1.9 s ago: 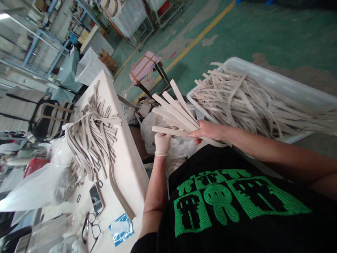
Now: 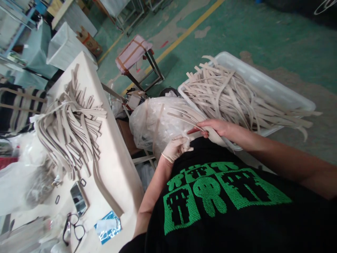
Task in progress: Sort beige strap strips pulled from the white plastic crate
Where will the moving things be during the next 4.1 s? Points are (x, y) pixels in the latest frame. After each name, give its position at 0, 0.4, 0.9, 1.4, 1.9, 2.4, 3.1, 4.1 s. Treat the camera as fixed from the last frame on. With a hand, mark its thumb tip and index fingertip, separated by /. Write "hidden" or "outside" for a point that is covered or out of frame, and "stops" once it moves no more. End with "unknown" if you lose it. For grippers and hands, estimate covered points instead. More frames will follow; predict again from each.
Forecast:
bunch of beige strap strips: (201, 124) (191, 116) (188, 112) (184, 107) (178, 107) (213, 122) (215, 124) (221, 119)
small white wipe: (186, 139) (197, 148) (197, 148) (183, 132) (190, 139) (171, 129) (168, 127) (187, 116)
left hand: (189, 138)/(190, 138) (202, 151)/(204, 154) (201, 152)/(202, 154) (176, 127)/(183, 128) (196, 141)/(197, 143) (168, 124)/(174, 126) (171, 124)/(174, 126) (199, 117)/(201, 120)
right hand: (195, 127)/(194, 133) (186, 120)/(184, 125) unknown

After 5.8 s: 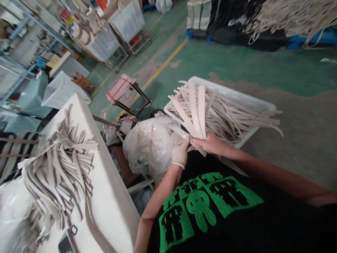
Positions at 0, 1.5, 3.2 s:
bunch of beige strap strips: (198, 129) (275, 122) (234, 108)
small white wipe: (182, 134) (172, 129) (203, 141)
left hand: (188, 137)/(190, 140) (161, 127)/(169, 122) (211, 142)/(209, 143)

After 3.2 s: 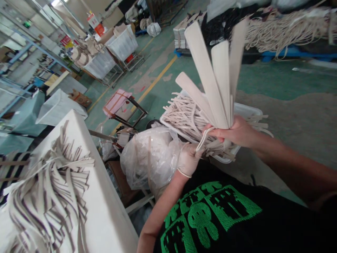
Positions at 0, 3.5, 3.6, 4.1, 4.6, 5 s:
bunch of beige strap strips: (221, 116) hidden (169, 142) (173, 143) (182, 142) (186, 143)
small white wipe: (198, 148) (155, 152) (157, 155) (161, 161) (166, 158) (170, 155)
left hand: (205, 149)/(204, 149) (152, 158)/(155, 145) (157, 156)/(158, 144) (159, 160)/(168, 164) (165, 153)/(168, 156) (168, 152)/(171, 153)

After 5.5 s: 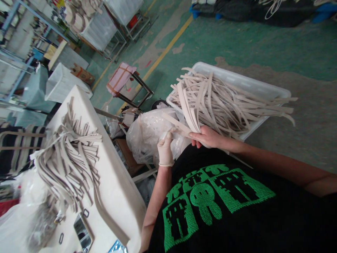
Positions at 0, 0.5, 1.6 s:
bunch of beige strap strips: (194, 127) (207, 125) (199, 131)
right hand: (185, 135)/(193, 145) (199, 137)/(207, 145) (197, 143)/(201, 151)

